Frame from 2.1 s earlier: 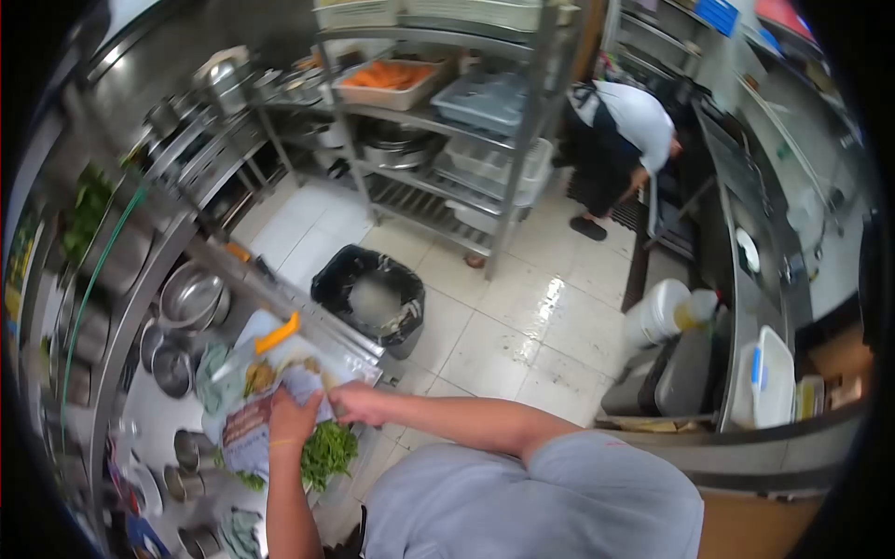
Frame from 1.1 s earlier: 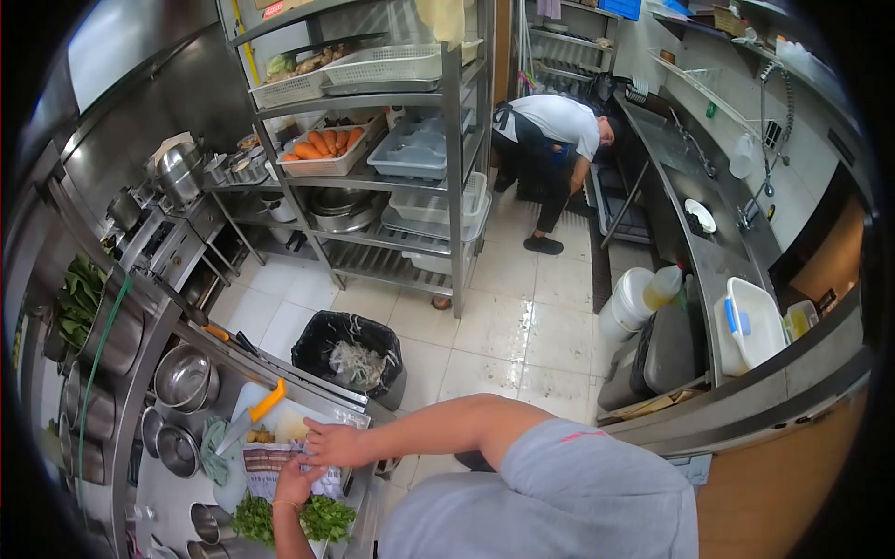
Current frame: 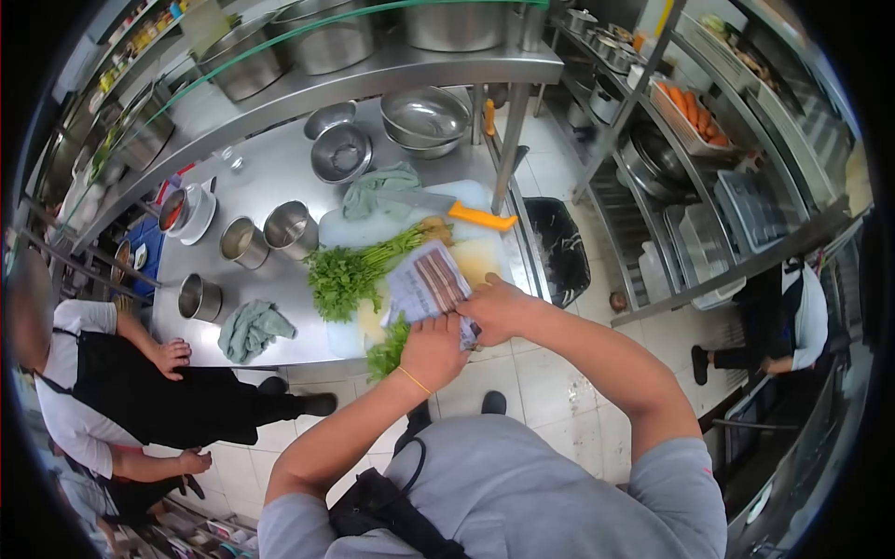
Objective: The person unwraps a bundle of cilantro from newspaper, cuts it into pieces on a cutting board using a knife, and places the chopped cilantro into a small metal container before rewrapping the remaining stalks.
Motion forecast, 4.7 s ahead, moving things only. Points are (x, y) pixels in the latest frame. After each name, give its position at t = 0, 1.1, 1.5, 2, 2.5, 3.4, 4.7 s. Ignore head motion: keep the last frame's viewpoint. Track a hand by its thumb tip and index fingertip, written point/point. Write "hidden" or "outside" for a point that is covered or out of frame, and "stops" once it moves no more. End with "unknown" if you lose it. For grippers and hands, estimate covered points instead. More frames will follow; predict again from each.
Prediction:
newspaper-wrapped cilantro bundle: (427, 288) (443, 288) (432, 273) (434, 246) (409, 304) (253, 327) (250, 303)
leafy cilantro bunch: (358, 268) (358, 268) (358, 268) (358, 268) (358, 268) (359, 272) (428, 289)
left hand: (466, 355)/(455, 317) (437, 311)/(421, 295) (437, 293)/(427, 260) (430, 220)/(428, 211) (430, 293)/(432, 275) (265, 332)/(253, 314) (424, 307)/(433, 279)
right hand: (484, 331)/(466, 316) (571, 379)/(574, 366) (567, 437)/(570, 432) (506, 309)/(508, 292) (433, 312)/(434, 298) (413, 267)/(403, 224) (478, 224)/(474, 209)

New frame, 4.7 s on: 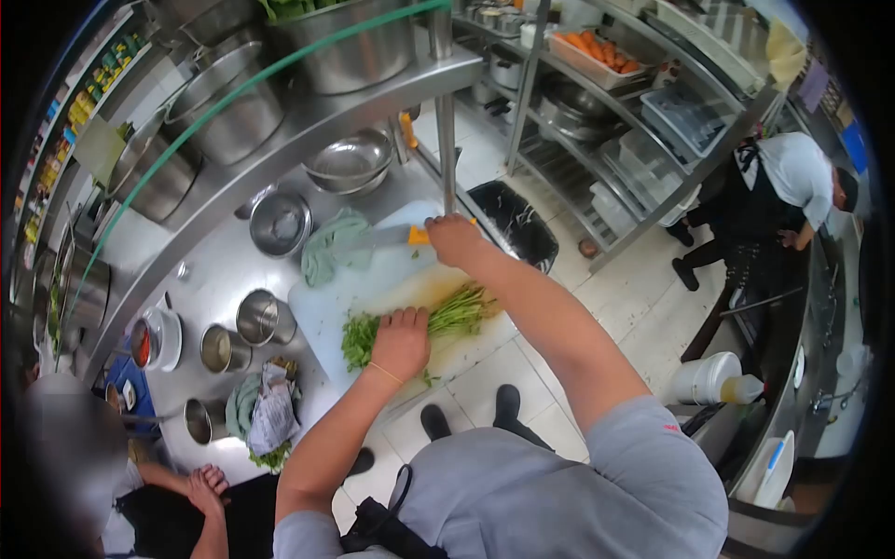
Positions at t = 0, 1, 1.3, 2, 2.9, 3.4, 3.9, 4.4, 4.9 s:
knife with orange handle: (406, 235) (483, 361) (483, 360) (458, 369) (450, 369) (442, 371) (439, 382) stops
leafy cilantro bunch: (420, 324) (421, 322) (437, 313) (432, 319) (416, 327) stops
left hand: (424, 343)/(420, 313) (404, 353)/(389, 318) (412, 346)/(397, 319) (392, 360)/(384, 325) (398, 353)/(393, 334) (403, 354)/(399, 334) (408, 353)/(405, 337) (405, 354)/(401, 336) (402, 354)/(399, 344)
right hand: (441, 243)/(431, 229) (489, 420)/(500, 397) (496, 423)/(504, 402) (475, 426)/(479, 404) (471, 421)/(478, 408) (466, 429)/(473, 414) (466, 439)/(469, 423) (463, 439)/(465, 424) (464, 444)/(467, 430)

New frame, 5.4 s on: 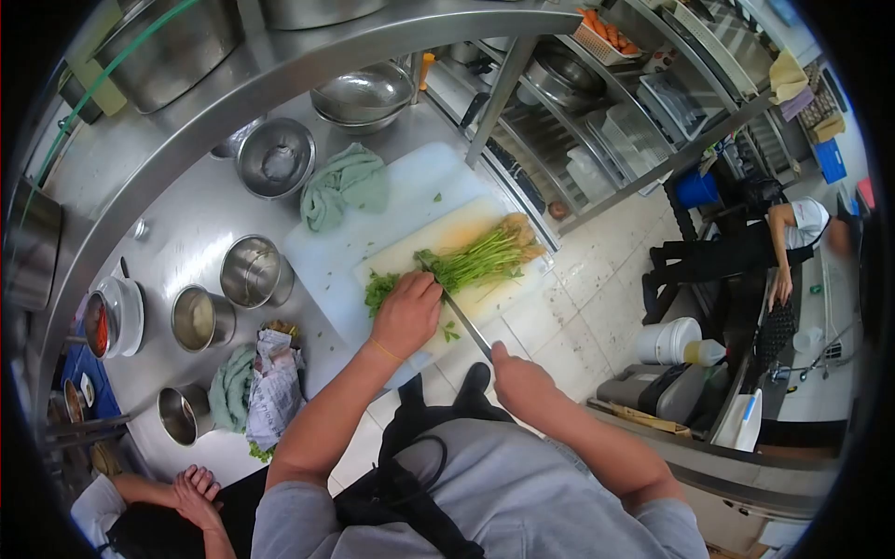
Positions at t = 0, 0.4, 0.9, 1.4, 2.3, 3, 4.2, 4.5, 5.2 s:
knife with orange handle: (470, 327) (460, 308) (585, 288) (628, 265) (491, 272) (506, 283) (508, 281) (507, 281) (519, 278)
leafy cilantro bunch: (441, 271) (394, 299) (388, 293) (395, 295) (409, 299) (444, 274) (441, 283) stops
cilantro stems with roots: hidden (490, 255) (508, 244) (538, 173) hidden hidden hidden hidden hidden
left hand: (435, 305)/(436, 294) (427, 313)/(423, 296) (479, 269)/(472, 242) (548, 182)/(522, 189) (423, 322)/(396, 277) (455, 291)/(446, 255) (433, 249)/(430, 249) (436, 230)/(429, 230) (487, 185)/(478, 181)
right hand: (507, 379)/(503, 365) (491, 360)/(492, 342) (588, 336)/(594, 318) (633, 298)/(635, 281) (538, 304)/(531, 287) (544, 334)/(542, 315) (546, 332)/(543, 315) (545, 331)/(540, 310) (553, 325)/(551, 305)

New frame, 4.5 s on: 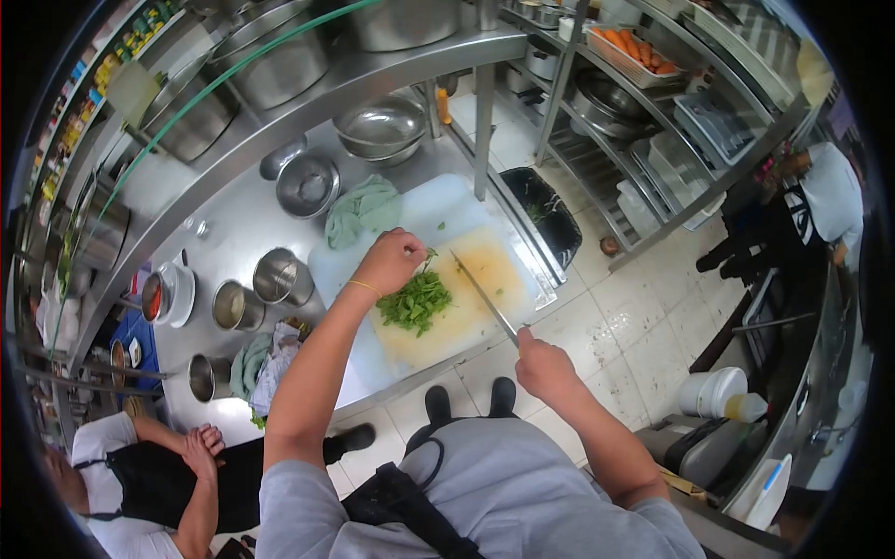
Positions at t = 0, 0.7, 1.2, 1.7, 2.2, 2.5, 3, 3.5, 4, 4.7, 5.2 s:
knife with orange handle: (494, 309) (499, 306) (483, 317) (544, 297) (551, 300) (485, 307) (458, 322) (456, 328) (460, 328) (450, 329) (453, 314)
left hand: (422, 254)/(418, 254) (453, 214)/(447, 210) (431, 307)/(423, 285) (513, 214)/(520, 205) (477, 224)/(474, 218) (424, 302)/(417, 281) (427, 306)/(428, 295) (426, 305)/(427, 297) (423, 308)/(420, 295) (419, 312)/(421, 305) (417, 320)/(414, 306)
right hand: (527, 363)/(527, 341) (528, 357)/(531, 337) (508, 371)/(515, 352) (552, 348)/(553, 327) (569, 349)/(575, 332) (512, 353)/(517, 341) (491, 379)/(491, 362) (490, 383)/(487, 368) (490, 378)/(491, 365) (482, 372)/(480, 359) (486, 371)/(488, 356)

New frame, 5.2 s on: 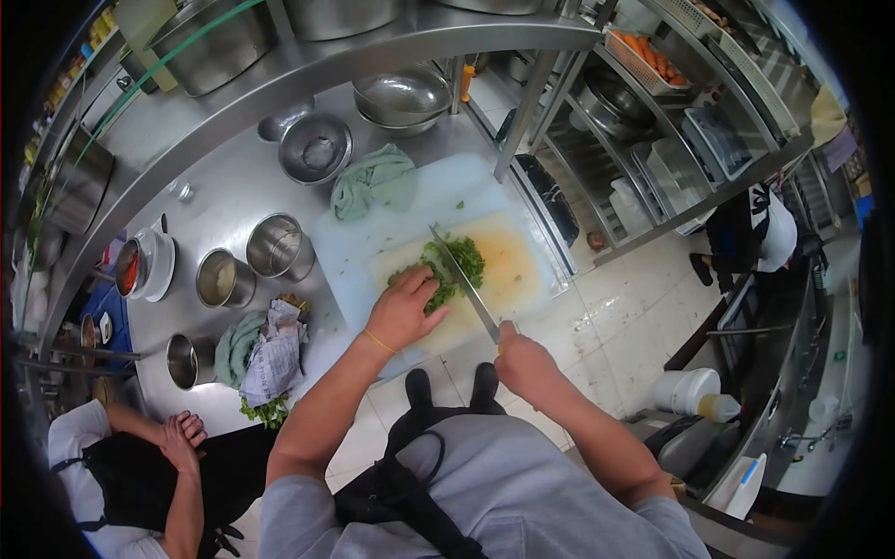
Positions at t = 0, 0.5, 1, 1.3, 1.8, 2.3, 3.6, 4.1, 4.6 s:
knife with orange handle: (474, 298) (464, 314) (462, 316) (458, 310) (452, 317) (451, 315) (439, 326) (458, 311) (494, 314)
left hand: (437, 302)/(436, 287) (431, 296)/(432, 287) (427, 301)/(430, 290) (423, 300)/(424, 293) (422, 303)/(422, 300) (415, 305)/(416, 297) (401, 301)/(402, 296) (401, 300)/(401, 285) (287, 268)/(283, 262)
right hand: (506, 359)/(508, 343) (508, 373)/(506, 358) (501, 365)/(496, 349) (502, 364)/(498, 346) (495, 369)/(491, 356) (498, 368)/(494, 353) (485, 372)/(478, 356) (498, 370)/(499, 353) (523, 375)/(526, 355)

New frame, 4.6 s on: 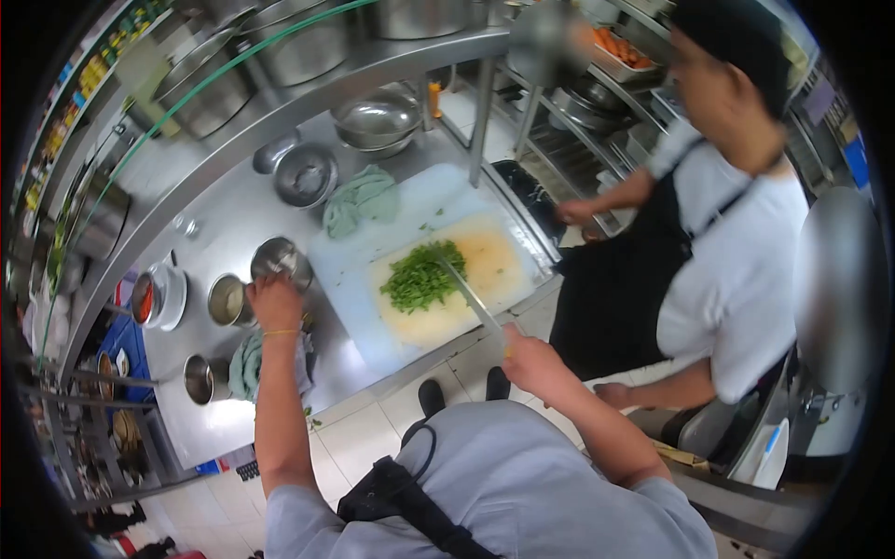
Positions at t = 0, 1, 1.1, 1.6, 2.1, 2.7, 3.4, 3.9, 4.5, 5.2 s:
knife with orange handle: (478, 306) (495, 294) (489, 294) (507, 311) (498, 303) (393, 270) (506, 282) (508, 313) (493, 327) (398, 276)
leafy cilantro bunch: (422, 275) (445, 265) (442, 266) (452, 263) (446, 250) (336, 241) (338, 250) stops
small steel container: (281, 264) (334, 249) stops
left hand: (288, 285)/(284, 280) (448, 295)/(419, 245) (449, 292)/(424, 243) (455, 277)/(448, 246) (438, 261)/(433, 232) (332, 253)/(325, 226) (419, 264)/(417, 246) (400, 290)/(398, 262) (436, 284)/(434, 263) (322, 241)/(319, 229)
right hand: (512, 360)/(514, 341) (530, 340)/(523, 321) (526, 343)/(520, 324) (533, 348)/(530, 329) (524, 343)/(526, 319) (429, 302)/(424, 276) (544, 334)/(540, 317) (538, 352)/(534, 332) (518, 359)/(510, 339) (422, 310)/(419, 287)

